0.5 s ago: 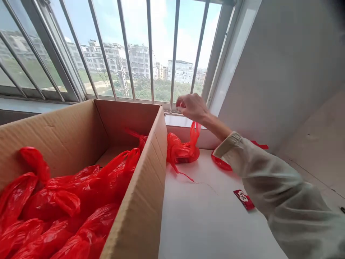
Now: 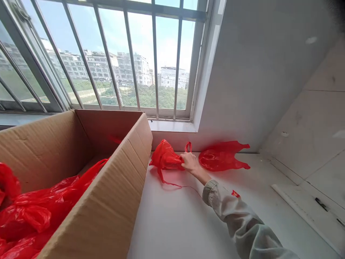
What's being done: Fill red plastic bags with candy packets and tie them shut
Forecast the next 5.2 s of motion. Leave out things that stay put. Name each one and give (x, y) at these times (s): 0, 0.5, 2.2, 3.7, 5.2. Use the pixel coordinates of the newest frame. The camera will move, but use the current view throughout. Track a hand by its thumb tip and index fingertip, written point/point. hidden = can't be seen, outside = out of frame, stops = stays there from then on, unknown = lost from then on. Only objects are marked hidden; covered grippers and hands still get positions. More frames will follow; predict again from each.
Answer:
red plastic bag with torn handle: (168, 158) (187, 176) (196, 196) (208, 197) (211, 198)
small red candy with gold lettering: hidden (241, 196) (241, 196) hidden (249, 187)
right hand: (180, 163)/(181, 159) (207, 201)/(202, 204) (198, 192)/(190, 179) (197, 191)/(190, 185) (245, 189)/(244, 186)

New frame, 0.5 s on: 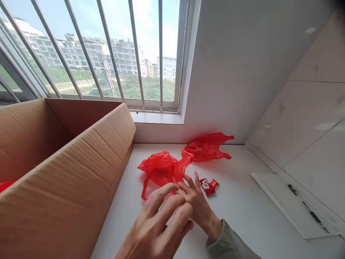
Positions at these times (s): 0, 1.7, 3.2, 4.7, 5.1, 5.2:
red plastic bag with torn handle: (163, 168) (170, 187) (181, 188) (179, 189) (176, 191) (175, 192)
small red candy with gold lettering: (214, 184) (214, 184) hidden (213, 178) (154, 200) (154, 200)
right hand: (180, 192)/(175, 194) (176, 184)/(170, 171) (174, 182)/(169, 177) (212, 180)/(214, 177) (191, 181)/(186, 177) (201, 174)/(198, 169)

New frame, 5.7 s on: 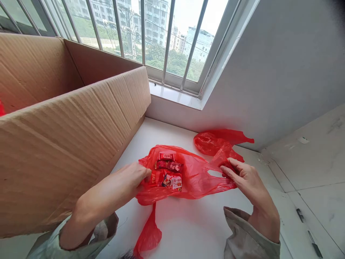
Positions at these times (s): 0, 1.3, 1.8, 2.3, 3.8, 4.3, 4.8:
red plastic bag with torn handle: (181, 176) (183, 182) (195, 169) (194, 184) stops
red candy packet with cartoon print: (172, 181) (172, 181) (188, 179) (182, 201) (180, 198) (190, 183) (198, 189)
left hand: (143, 180)/(143, 190) (159, 161)/(158, 165) (151, 147)/(159, 152) (158, 157)/(158, 142) (160, 192)/(168, 198) (184, 188)/(185, 180) (188, 195)/(176, 189)
right hand: (222, 166)/(229, 175) (233, 177)/(226, 165) (262, 158)/(256, 156) unknown

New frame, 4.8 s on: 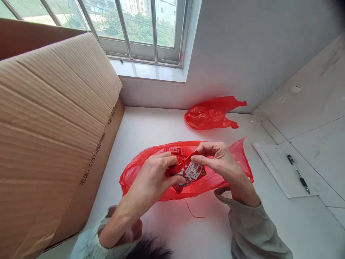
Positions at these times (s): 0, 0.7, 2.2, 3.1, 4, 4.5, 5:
red candy packet with cartoon print: (189, 173) (192, 174) (195, 167) (193, 173) (193, 167) (193, 169) (190, 175)
left hand: (183, 178)/(167, 178) (186, 171)/(183, 178) (185, 177)/(183, 170) (181, 170)/(179, 175) (178, 159)/(178, 167) (187, 167)/(185, 165) (189, 165)/(183, 169)
right hand: (190, 158)/(196, 163) (193, 158)/(201, 164) (197, 149)/(198, 152) unknown

